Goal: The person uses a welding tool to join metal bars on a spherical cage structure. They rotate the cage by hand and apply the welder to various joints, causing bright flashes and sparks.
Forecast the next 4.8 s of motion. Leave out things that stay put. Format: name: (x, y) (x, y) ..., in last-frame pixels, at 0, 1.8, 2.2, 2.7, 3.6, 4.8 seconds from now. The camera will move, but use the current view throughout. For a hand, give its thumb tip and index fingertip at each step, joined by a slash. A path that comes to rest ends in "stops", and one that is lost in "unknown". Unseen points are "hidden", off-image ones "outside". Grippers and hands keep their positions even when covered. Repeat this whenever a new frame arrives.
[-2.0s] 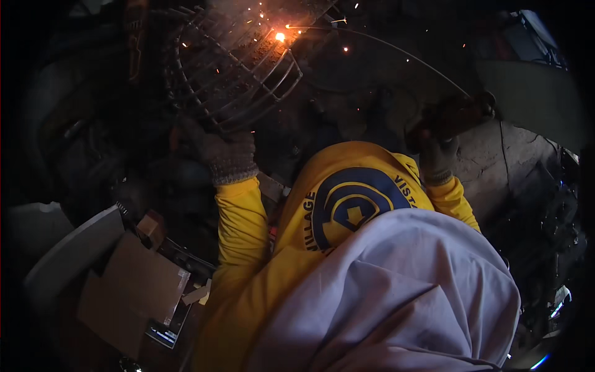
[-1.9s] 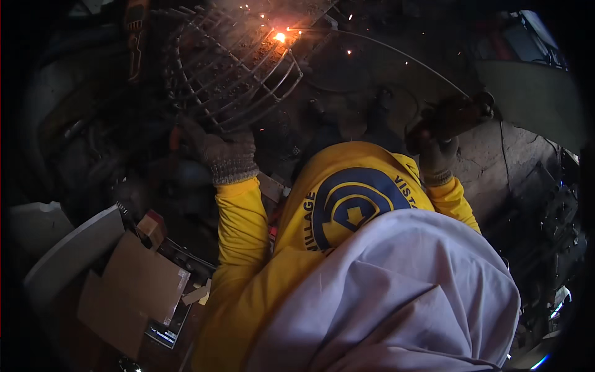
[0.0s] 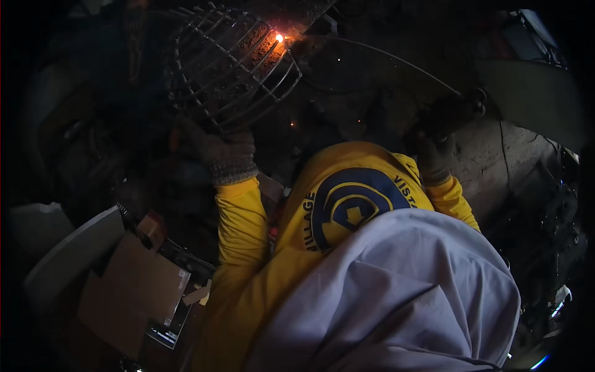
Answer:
welding electrode holder with rod: (450, 114) (450, 114) (448, 115) (450, 115) (467, 116) (451, 105)
left hand: (180, 120)/(198, 104) (185, 114)/(197, 96) (184, 116)/(200, 102) (183, 118)/(199, 100) (180, 120)/(196, 119) (205, 114)/(220, 107)
right hand: (420, 133)/(424, 113) (419, 131)/(427, 112) (419, 134)/(422, 112) (419, 133)/(422, 115) (443, 127)/(443, 108) (421, 124)/(424, 102)

